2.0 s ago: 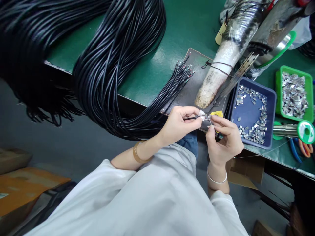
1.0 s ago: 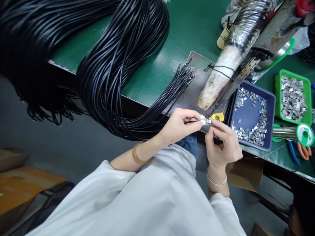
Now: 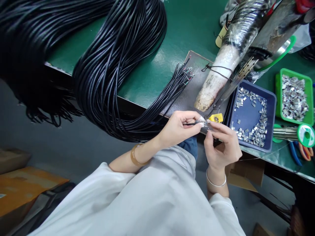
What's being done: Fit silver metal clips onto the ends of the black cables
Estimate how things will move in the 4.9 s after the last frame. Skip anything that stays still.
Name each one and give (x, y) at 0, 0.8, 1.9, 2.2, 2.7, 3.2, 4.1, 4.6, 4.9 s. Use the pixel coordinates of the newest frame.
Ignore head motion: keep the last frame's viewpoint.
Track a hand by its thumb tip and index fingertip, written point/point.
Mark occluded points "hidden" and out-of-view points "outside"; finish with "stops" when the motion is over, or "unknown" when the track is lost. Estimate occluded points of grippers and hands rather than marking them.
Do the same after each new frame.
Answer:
black cable: (192, 124) (190, 124) (192, 130) (190, 130) (191, 123) (191, 122) (184, 150) hidden hidden
black cable: hidden hidden hidden hidden hidden hidden hidden (167, 90) (174, 117)
silver metal clip: (208, 123) (208, 122) (203, 130) (204, 130) (207, 122) (208, 122) (196, 155) hidden hidden
left hand: (204, 126)/(203, 128) (204, 126)/(206, 124) (199, 132)/(201, 134) (203, 135)/(203, 136) (203, 124)/(203, 126) (205, 122)/(204, 123) (189, 151)/(192, 151) (166, 101)/(168, 98) (175, 126)/(178, 127)

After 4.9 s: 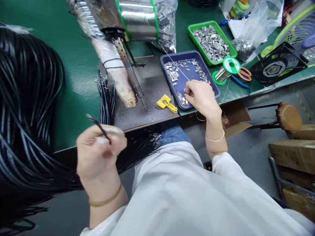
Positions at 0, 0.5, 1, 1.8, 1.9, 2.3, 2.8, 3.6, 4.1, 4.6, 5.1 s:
black cable: (101, 129) (147, 126) (141, 121) (143, 126) (145, 125) (143, 128) (139, 120) stops
silver metal clip: hidden hidden (193, 88) (153, 115) (153, 114) (157, 118) (151, 112) (149, 107) stops
thin solder wire: (183, 74) (185, 69) (184, 79) (150, 98) (151, 98) hidden hidden hidden hidden hidden hidden
left hand: (109, 135)/(119, 133) (154, 126)/(154, 125) (150, 118)/(151, 121) (157, 120)/(158, 123) (158, 121)/(158, 123) (153, 123)/(156, 123) (150, 116)/(147, 114) (148, 112)/(150, 112) stops
right hand: (192, 94)/(188, 95) (193, 89)/(187, 89) (191, 85)/(197, 86) (159, 117)/(152, 117) (159, 118)/(153, 118) (157, 116)/(159, 117) (158, 117)/(154, 117) (157, 113)/(153, 114) (155, 114)/(152, 114) (155, 114)/(152, 114) (155, 112)/(150, 112)

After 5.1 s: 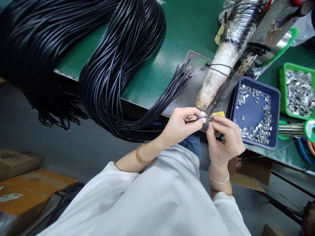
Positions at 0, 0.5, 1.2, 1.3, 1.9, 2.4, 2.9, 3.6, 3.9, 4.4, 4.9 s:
black cable: (193, 121) (192, 121) (193, 123) (193, 123) (192, 123) (191, 129) (192, 126) (193, 122) (193, 122) (192, 124) (192, 121)
silver metal clip: (210, 119) (209, 119) (208, 120) (208, 120) (209, 122) (209, 129) (203, 127) (209, 118) (210, 119) (209, 121) (209, 117)
left hand: (208, 122)/(205, 122) (205, 122)/(203, 123) (206, 125)/(206, 126) (206, 124)/(206, 125) (205, 125)/(206, 125) (204, 131)/(204, 130) (201, 127)/(198, 129) (204, 122)/(202, 124) (205, 122)/(204, 122) (203, 125)/(204, 125) (204, 121)/(205, 121)
right hand: (209, 124)/(209, 125) (208, 126)/(210, 127) (209, 127)/(210, 128) (210, 126)/(211, 127) (209, 128)/(211, 129) (211, 128)/(214, 130) (205, 133)/(203, 126) (209, 123)/(211, 124) (209, 123)/(210, 124) (209, 128)/(211, 129) (209, 121)/(209, 123)

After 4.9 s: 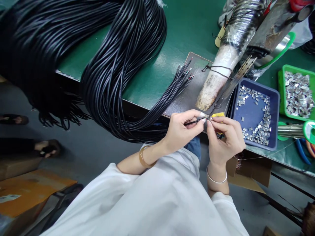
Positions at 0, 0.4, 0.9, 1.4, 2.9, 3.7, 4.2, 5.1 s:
black cable: (192, 122) (191, 123) (187, 139) hidden hidden hidden hidden hidden
black cable: hidden hidden hidden (166, 91) (197, 128) (198, 129) (194, 123) (196, 120)
silver metal clip: hidden hidden hidden hidden (210, 127) (209, 127) (220, 122) (210, 119)
thin solder wire: hidden hidden (251, 120) (264, 116) (219, 114) (219, 113) (219, 113) hidden
left hand: (204, 122)/(205, 121) (203, 124)/(204, 123) (192, 138)/(196, 136) (166, 101)/(165, 94) (209, 134)/(206, 134) (205, 132)/(206, 130) (205, 128)/(204, 125) (207, 122)/(206, 123)
right hand: (210, 122)/(210, 123) (208, 125)/(209, 126) (258, 136)/(258, 134) (271, 136)/(283, 126) (211, 131)/(212, 130) (211, 133)/(209, 131) (224, 132)/(223, 128) (209, 128)/(211, 130)

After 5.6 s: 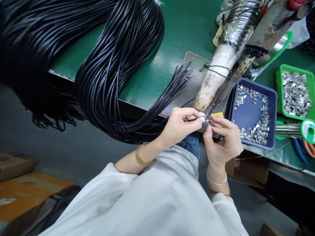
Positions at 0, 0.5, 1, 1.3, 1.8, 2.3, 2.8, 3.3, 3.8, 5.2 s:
black cable: (192, 119) (192, 121) (192, 121) (192, 123) (191, 123) (191, 129) (192, 129) (191, 128) (191, 128) (192, 121)
silver metal clip: (209, 119) (209, 120) (209, 120) (209, 121) (207, 121) (208, 128) (205, 127) (206, 128) (205, 126) (209, 120)
left hand: (205, 120)/(205, 122) (204, 122)/(204, 123) (204, 123)/(204, 124) (204, 124)/(204, 126) (203, 124)/(205, 126) (204, 131)/(202, 131) (202, 131)/(201, 133) (203, 130)/(205, 130) (199, 130)/(206, 128) (206, 121)/(206, 122)

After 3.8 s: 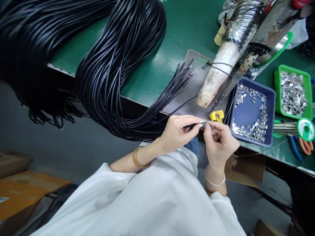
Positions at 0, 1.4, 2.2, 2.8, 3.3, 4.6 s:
black cable: (192, 125) (194, 117) (191, 144) hidden hidden hidden
black cable: (187, 102) (187, 102) (187, 102) (202, 138) (197, 124) (195, 128)
silver metal clip: (206, 123) (211, 117) (203, 148) hidden hidden hidden
silver metal clip: hidden hidden hidden hidden (221, 123) (209, 125)
thin solder wire: (227, 113) hidden (264, 124) (247, 117) hidden hidden
left hand: (201, 127)/(207, 125) (208, 118)/(208, 119) (196, 149)/(200, 149) (204, 142)/(206, 142) (207, 130)/(208, 129) (207, 130)/(206, 133)
right hand: (206, 127)/(207, 125) (209, 124)/(212, 126) (289, 152)/(287, 151) (246, 126)/(251, 128) (222, 128)/(224, 129) (210, 128)/(210, 127)

